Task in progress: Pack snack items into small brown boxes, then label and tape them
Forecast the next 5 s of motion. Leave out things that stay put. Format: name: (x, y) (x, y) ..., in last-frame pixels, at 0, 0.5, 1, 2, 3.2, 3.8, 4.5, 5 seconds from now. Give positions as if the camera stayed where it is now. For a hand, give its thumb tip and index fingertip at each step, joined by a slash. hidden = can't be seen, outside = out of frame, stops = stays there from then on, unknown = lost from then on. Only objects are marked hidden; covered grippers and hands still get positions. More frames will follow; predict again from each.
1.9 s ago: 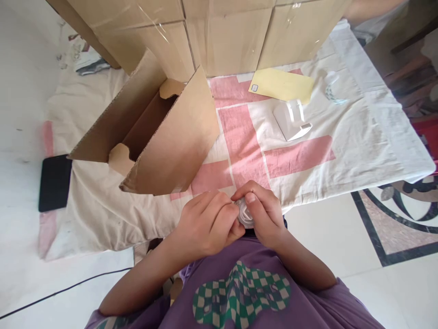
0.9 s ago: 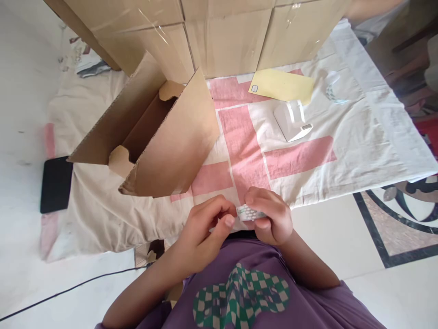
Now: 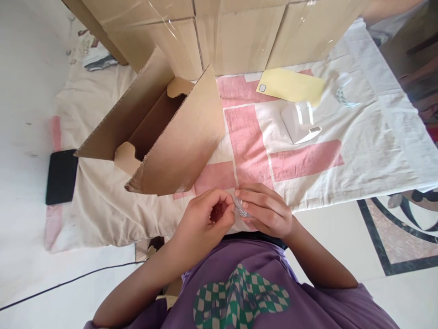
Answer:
small roll of clear tape: (242, 206) (240, 205) (248, 184) (241, 205) (257, 201) (255, 211) (255, 215) (253, 207)
left hand: (230, 207)/(230, 216) (227, 205)/(226, 212) (227, 215)/(226, 223) (228, 201)/(229, 209) (241, 207)/(253, 199) (238, 214)/(249, 223) (237, 219)/(247, 233) (235, 207)/(257, 214)
right hand: (244, 216)/(238, 213) (241, 212)/(234, 211) (244, 195)/(241, 187) (244, 215)/(238, 211) (249, 181)/(244, 197) (244, 190)/(247, 205) (242, 193)/(248, 208) (244, 180)/(247, 199)

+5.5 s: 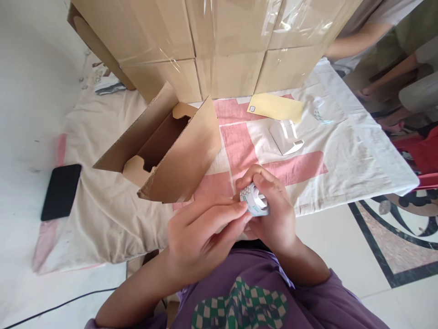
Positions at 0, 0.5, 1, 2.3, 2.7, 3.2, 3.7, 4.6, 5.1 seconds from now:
small roll of clear tape: (254, 200) (246, 199) (244, 198) (244, 209) (247, 212) (248, 215) (250, 210) (245, 210) (244, 213)
left hand: (244, 214)/(251, 211) (230, 205)/(235, 213) (234, 205)/(235, 200) (233, 210)/(234, 222) (242, 211)/(239, 221) (239, 218)/(238, 227) (233, 227)/(237, 237) (236, 213)/(233, 221) (233, 218)/(228, 232)
right hand: (252, 172)/(244, 191) (245, 174)/(236, 192) (247, 174)/(236, 187) (246, 187)/(234, 197) (249, 187)/(236, 199) (248, 189)/(235, 203) (252, 185)/(237, 200) (247, 185)/(236, 199) (244, 187)/(235, 206)

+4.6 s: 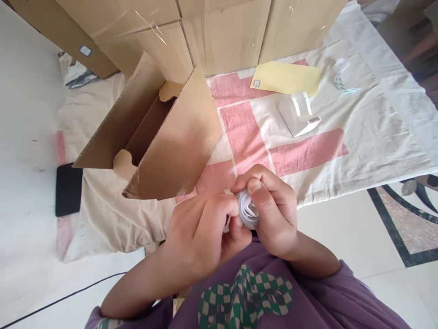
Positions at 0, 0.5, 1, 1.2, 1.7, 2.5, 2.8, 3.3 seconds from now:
small roll of clear tape: (248, 208) (246, 213) (247, 210) (246, 207) (249, 210) (261, 241) (262, 235) (283, 185)
left hand: (237, 211)/(234, 221) (234, 217)/(228, 234) (224, 218)/(223, 225) (219, 211)/(218, 218) (230, 216)/(234, 232) (221, 234)/(206, 248) (219, 252)/(207, 251) (258, 224)/(243, 233)
right hand: (249, 179)/(236, 196) (246, 182)/(234, 204) (244, 178)/(235, 199) (244, 176)/(234, 196) (247, 180)/(236, 200) (248, 255)/(245, 239) (254, 262)/(272, 247) (298, 184)/(273, 180)

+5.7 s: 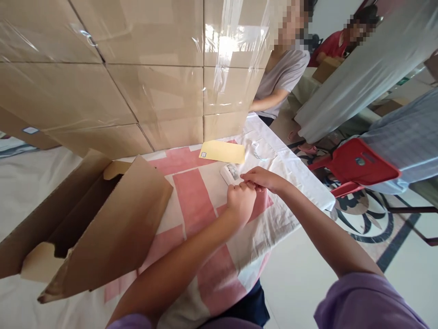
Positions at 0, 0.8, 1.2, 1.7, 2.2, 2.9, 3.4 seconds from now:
left hand: (246, 189)/(247, 192) (233, 180)/(229, 172) (233, 174)/(237, 164) (230, 163)/(237, 166) stops
right hand: (237, 178)/(254, 184) (238, 178)/(253, 175) (239, 182)/(252, 180) (239, 179)/(249, 185) (241, 180)/(245, 189) (244, 185)/(252, 197) (246, 189)/(250, 200)

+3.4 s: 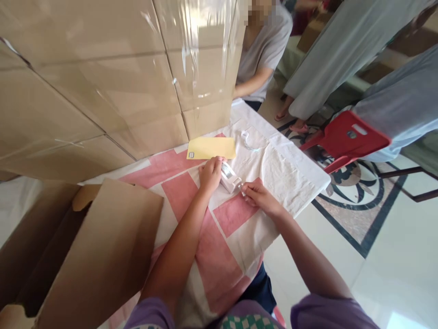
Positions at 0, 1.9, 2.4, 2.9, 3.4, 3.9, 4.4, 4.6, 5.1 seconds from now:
small brown cardboard box: (75, 256) (118, 249) (116, 249) (119, 246) (132, 240) (131, 235) (134, 233) (134, 234) (136, 231)
strip of clear tape with patterned end: (240, 186) (114, 264) (88, 276) (97, 234) (110, 198) (91, 240) (101, 257) (105, 255) (77, 287)
left hand: (219, 158)/(226, 161) (40, 309)/(9, 280) (38, 310)/(18, 279) (51, 302)/outside outside/(58, 296) (122, 279)/(102, 254) (120, 279)/(109, 262) (120, 281)/(107, 262) (113, 292)/(103, 266)
right hand: (240, 187)/(247, 198) (94, 299)/(127, 268) (65, 314)/(109, 285) (84, 256)/(112, 230) (116, 203)/(107, 202) (85, 243)/(106, 245) (97, 265)/(111, 261) (102, 259)/(113, 260) (68, 289)/(93, 297)

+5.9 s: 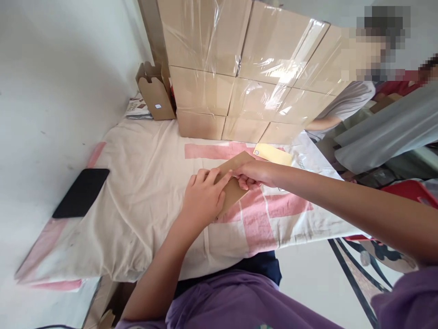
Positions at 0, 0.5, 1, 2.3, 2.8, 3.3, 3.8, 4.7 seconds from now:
small brown cardboard box: (227, 183) (228, 183) (230, 184) (237, 192) (238, 191) (238, 189) (229, 198) hidden
strip of clear tape with patterned end: (233, 174) (236, 178) (237, 180) (234, 189) (234, 190) (235, 190) (231, 196) hidden
left hand: (219, 189)/(230, 174) (221, 187)/(231, 175) (218, 187)/(230, 176) (220, 211)/(233, 188) (219, 211)/(240, 185) (220, 213)/(235, 191) (159, 107)/(157, 106) (165, 108)/(159, 107)
right hand: (229, 175)/(237, 177) (235, 186)/(245, 184) (243, 187)/(252, 183) (258, 204)/(254, 165) (288, 160)/(284, 163) (273, 201)/(252, 165) (260, 211)/(258, 176) unknown

